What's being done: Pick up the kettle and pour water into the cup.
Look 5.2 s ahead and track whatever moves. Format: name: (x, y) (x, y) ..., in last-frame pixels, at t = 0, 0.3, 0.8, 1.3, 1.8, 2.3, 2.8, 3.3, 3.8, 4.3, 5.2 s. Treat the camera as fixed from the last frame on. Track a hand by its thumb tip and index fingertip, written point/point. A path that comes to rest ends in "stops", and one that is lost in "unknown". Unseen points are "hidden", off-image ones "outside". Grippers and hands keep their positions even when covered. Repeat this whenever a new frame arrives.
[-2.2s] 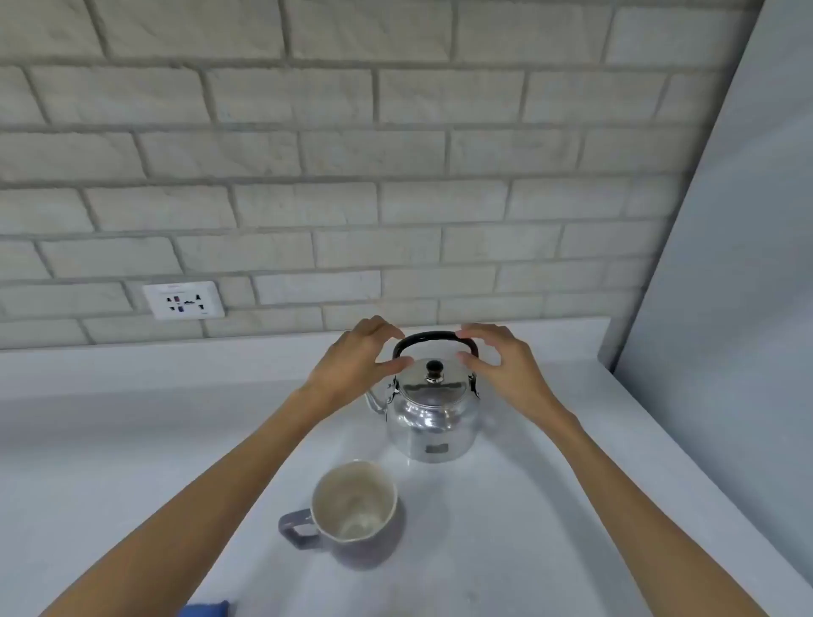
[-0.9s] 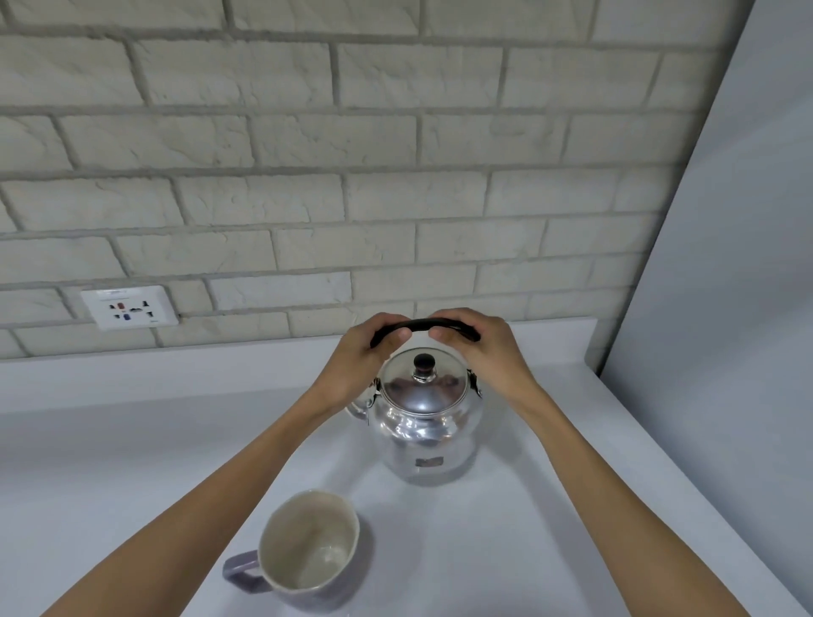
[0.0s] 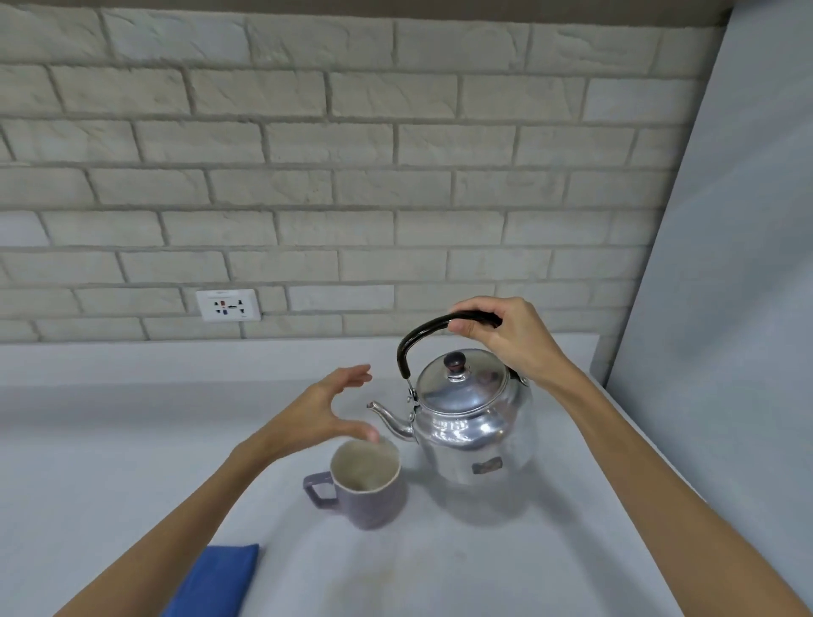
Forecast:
silver kettle with black handle: (467, 417) (471, 437) (480, 443) (483, 442) (488, 436) (489, 434) (492, 431) (495, 428) (498, 425) (499, 425) (486, 446)
left hand: (382, 437)/(375, 367) (375, 499)/(363, 412) (370, 509)/(360, 434) (369, 510)/(360, 436) (371, 507)/(361, 437) (370, 508)/(362, 437) (370, 508)/(362, 437) (370, 509)/(362, 437) (371, 510)/(363, 438) (370, 509)/(364, 438) (382, 442)/(371, 382)
right hand: (447, 325)/(444, 316) (438, 345)/(434, 337) (436, 359)/(429, 350) (433, 362)/(425, 354) (434, 359)/(428, 352) (432, 358)/(424, 351) (434, 355)/(426, 348) (434, 355)/(426, 351) (435, 353)/(427, 347) (433, 353)/(425, 347) (477, 346)/(467, 334)

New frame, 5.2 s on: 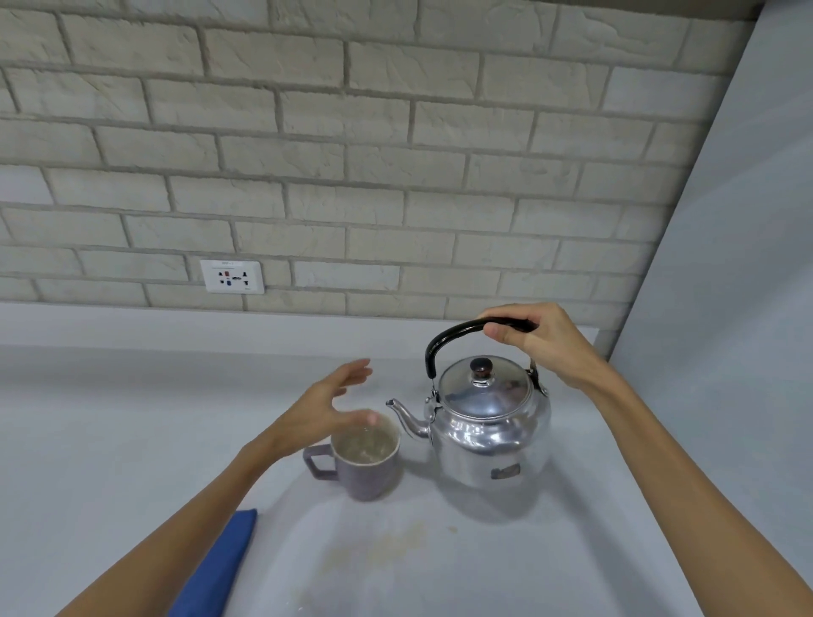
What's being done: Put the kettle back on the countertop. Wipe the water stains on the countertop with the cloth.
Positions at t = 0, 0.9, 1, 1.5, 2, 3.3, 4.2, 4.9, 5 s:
silver kettle with black handle: (488, 426) (445, 403) (443, 401) (432, 384) stops
folded blue cloth: (216, 570) (216, 570) (216, 570) (216, 570) (216, 570) (216, 570) (179, 616) (291, 606) (311, 610)
left hand: (384, 418)/(374, 360) (431, 332)/(440, 336) (429, 332)/(438, 335) (419, 322)/(429, 326) (417, 320)/(425, 326) (323, 426)/(335, 425) outside outside outside
right hand: (484, 329)/(475, 317) (455, 335)/(450, 326) (451, 336)/(446, 326) (442, 328)/(437, 319) (440, 325)/(437, 315) (355, 437)/(345, 431) (204, 555)/(232, 518) (308, 522)/(309, 524) (325, 525)/(327, 526)

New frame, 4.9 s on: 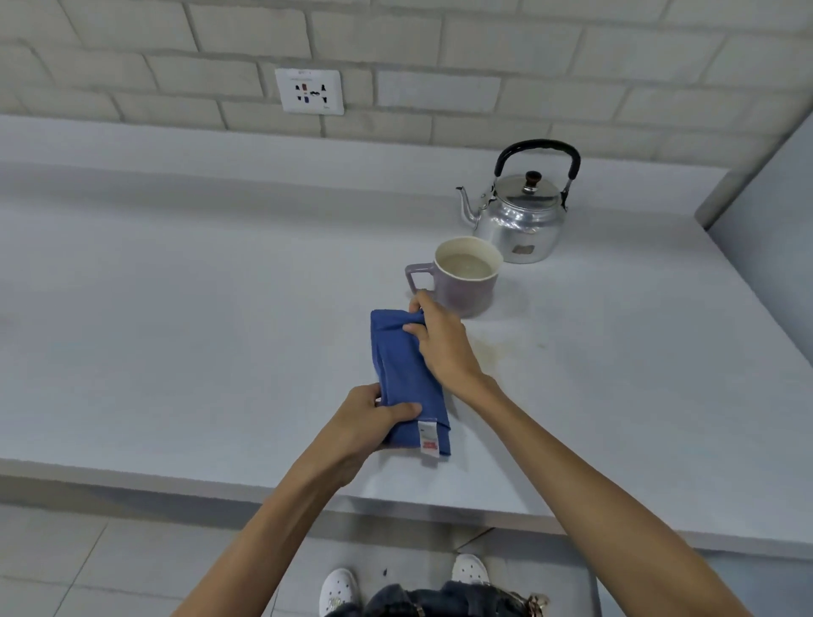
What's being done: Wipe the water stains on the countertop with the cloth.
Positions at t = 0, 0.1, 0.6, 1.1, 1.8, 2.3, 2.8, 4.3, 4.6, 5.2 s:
folded blue cloth: (409, 379) (427, 383) (433, 392) (451, 426) (478, 388) (525, 440) (505, 394) (518, 414) (531, 440) (423, 408)
left hand: (419, 406)/(418, 399) (436, 412)/(435, 406) (388, 365)/(365, 398) (406, 345)/(405, 323) (409, 357)/(405, 328) (410, 358)/(406, 327) (413, 364)/(406, 328) (414, 365)/(406, 330) (413, 366)/(405, 330) (390, 343)/(393, 326)
right hand: (415, 323)/(417, 323) (430, 327)/(433, 327) (409, 348)/(413, 327) (419, 388)/(414, 355) (451, 355)/(449, 322) (496, 399)/(486, 363) (478, 358)/(471, 325) (489, 374)/(484, 338) (495, 398)/(486, 359) (391, 369)/(393, 333)

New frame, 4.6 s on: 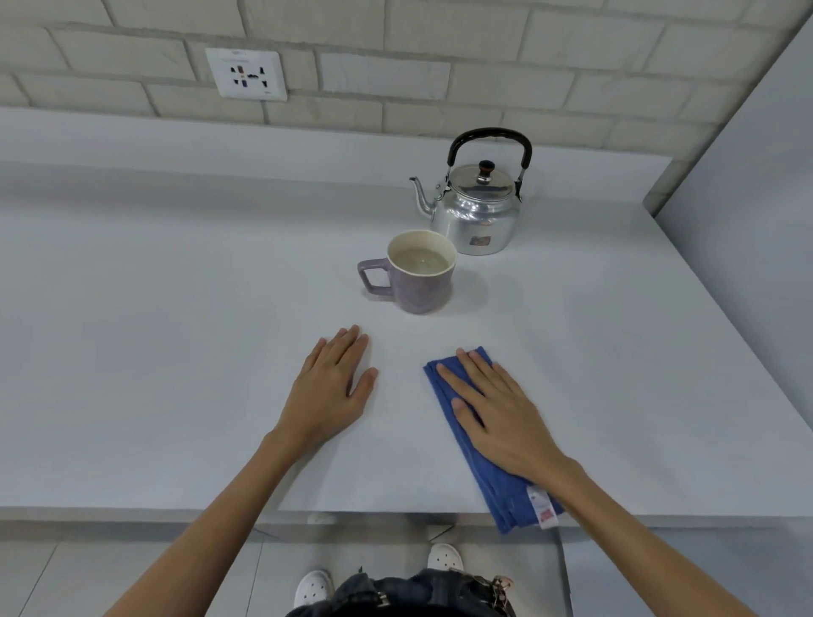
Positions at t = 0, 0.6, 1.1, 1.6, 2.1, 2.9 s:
folded blue cloth: (490, 439) (383, 411) (416, 459) (365, 391) (349, 391) (280, 380)
left hand: (371, 368)/(362, 330) (345, 346)/(350, 326) (343, 341)/(346, 328) (319, 398)/(318, 363) (324, 435)/(333, 388) (294, 405)/(266, 362)
right hand: (456, 396)/(446, 357) (349, 372)/(350, 333) (383, 437)/(368, 395) (338, 343)/(343, 314) (330, 320)/(331, 319) (284, 349)/(273, 310)

